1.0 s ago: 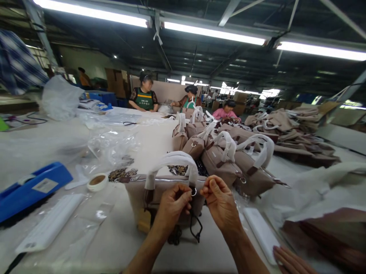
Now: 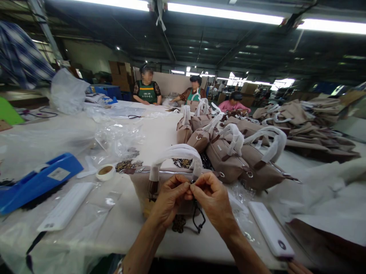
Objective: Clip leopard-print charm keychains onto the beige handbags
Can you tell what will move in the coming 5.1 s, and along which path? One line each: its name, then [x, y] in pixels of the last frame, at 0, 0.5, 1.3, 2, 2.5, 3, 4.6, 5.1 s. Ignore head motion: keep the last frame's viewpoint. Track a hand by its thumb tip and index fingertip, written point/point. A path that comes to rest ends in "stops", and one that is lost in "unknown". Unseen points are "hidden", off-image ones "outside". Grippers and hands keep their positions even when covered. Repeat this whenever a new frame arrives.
beige handbag with white-wrapped handles: [157, 190] [157, 190] [157, 190] [157, 190] [157, 190] [157, 190] [162, 129] [162, 131]
leopard-print charm keychain with black cord: [196, 207] [195, 208] [195, 208] [195, 206] [195, 204] [194, 203] [172, 119] hidden
left hand: [190, 183]/[187, 184] [189, 185]/[186, 185] [192, 183]/[188, 188] [196, 186]/[194, 189] unknown
right hand: [193, 185]/[196, 188] [193, 185]/[197, 188] [193, 187]/[200, 186] [198, 188]/[205, 182] unknown

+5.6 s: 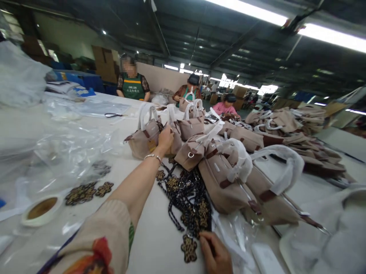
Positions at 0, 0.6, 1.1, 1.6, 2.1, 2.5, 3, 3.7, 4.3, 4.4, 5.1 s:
beige handbag with white-wrapped handles: [172, 137] [130, 196] [131, 249] [129, 265] outside stops
leopard-print charm keychain with black cord: hidden hidden hidden hidden [195, 238] [197, 260] outside hidden hidden hidden hidden
left hand: [173, 133]/[173, 131] [100, 175]/[91, 171] outside/[93, 269] outside outside outside outside unknown

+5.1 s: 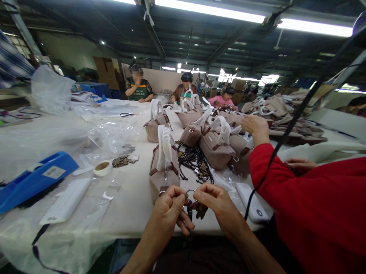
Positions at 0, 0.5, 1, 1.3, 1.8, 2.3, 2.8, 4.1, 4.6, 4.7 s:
beige handbag with white-wrapped handles: [165, 174] [165, 174] [165, 174] [165, 174] [164, 175] [164, 176] [171, 160] [175, 168] stops
leopard-print charm keychain with black cord: [197, 209] [189, 205] [185, 214] [189, 207] [178, 197] [187, 192] [195, 187] [202, 182] [190, 176] [190, 175]
left hand: [188, 195]/[186, 199] [191, 199]/[191, 200] [185, 193]/[186, 201] [168, 191]/[171, 188] [164, 158]/[165, 159] [167, 162]/[166, 161] [187, 155]/[185, 158] [194, 157]/[192, 160] stops
right hand: [194, 191]/[197, 200] [191, 206]/[186, 208] [193, 200]/[191, 200] [197, 190]/[194, 195] [176, 171]/[178, 179] [155, 229]/[160, 232] [192, 167]/[193, 173] [198, 161]/[198, 165] [196, 159]/[196, 163] [194, 158]/[195, 162]

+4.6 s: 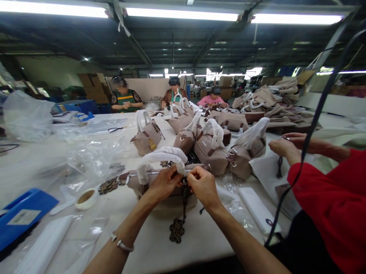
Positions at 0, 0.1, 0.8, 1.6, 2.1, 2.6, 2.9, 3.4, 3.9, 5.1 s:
beige handbag with white-wrapped handles: [166, 188] [165, 188] [161, 188] [159, 179] stops
leopard-print charm keychain with black cord: [186, 194] [186, 193] [180, 192] [181, 196] [170, 213] [167, 195] stops
left hand: [185, 174]/[185, 177] [183, 174]/[184, 177] [182, 172]/[181, 176] [179, 174]/[176, 175] [174, 183]/[171, 182] [162, 183]/[159, 179] [161, 203]/[155, 189] [215, 194]/[216, 195] [216, 194]/[214, 199] [181, 238]/[183, 246]
right hand: [188, 174]/[189, 179] [187, 174]/[188, 178] [184, 176]/[185, 173] [181, 187]/[184, 179] [170, 199]/[169, 191] [217, 189]/[214, 190] [221, 196]/[218, 193] [216, 188]/[215, 188] [213, 189]/[214, 194] [177, 203]/[177, 196]

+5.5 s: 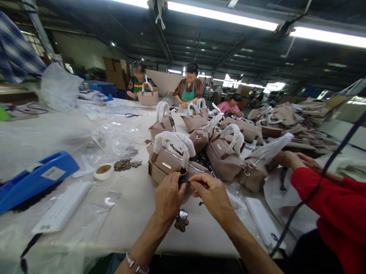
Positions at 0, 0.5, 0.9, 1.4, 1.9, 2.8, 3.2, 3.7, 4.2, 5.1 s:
leopard-print charm keychain with black cord: [182, 183] [179, 185] [182, 188] [183, 191] [176, 190] [181, 184] [181, 184] [181, 186] [182, 192] [184, 188]
left hand: [183, 183]/[182, 178] [181, 184]/[182, 179] [176, 178]/[178, 175] [176, 178]/[179, 177] [177, 176]/[179, 181] [173, 161]/[171, 164] [174, 175]/[179, 173] [174, 177]/[178, 175] [175, 179]/[180, 177] [183, 174]/[178, 165]
right hand: [191, 182]/[190, 182] [189, 178]/[184, 182] [188, 174]/[184, 178] [186, 176]/[186, 179] [186, 180]/[185, 181] [184, 168]/[185, 169] [186, 164]/[185, 169] [191, 173]/[189, 174] [184, 176]/[180, 177] [188, 173]/[183, 173]

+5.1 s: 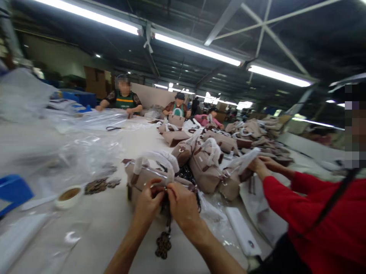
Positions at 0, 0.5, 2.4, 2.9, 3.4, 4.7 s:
beige handbag with white-wrapped handles: [154, 183] [154, 183] [154, 183] [154, 183] [148, 186] [154, 184]

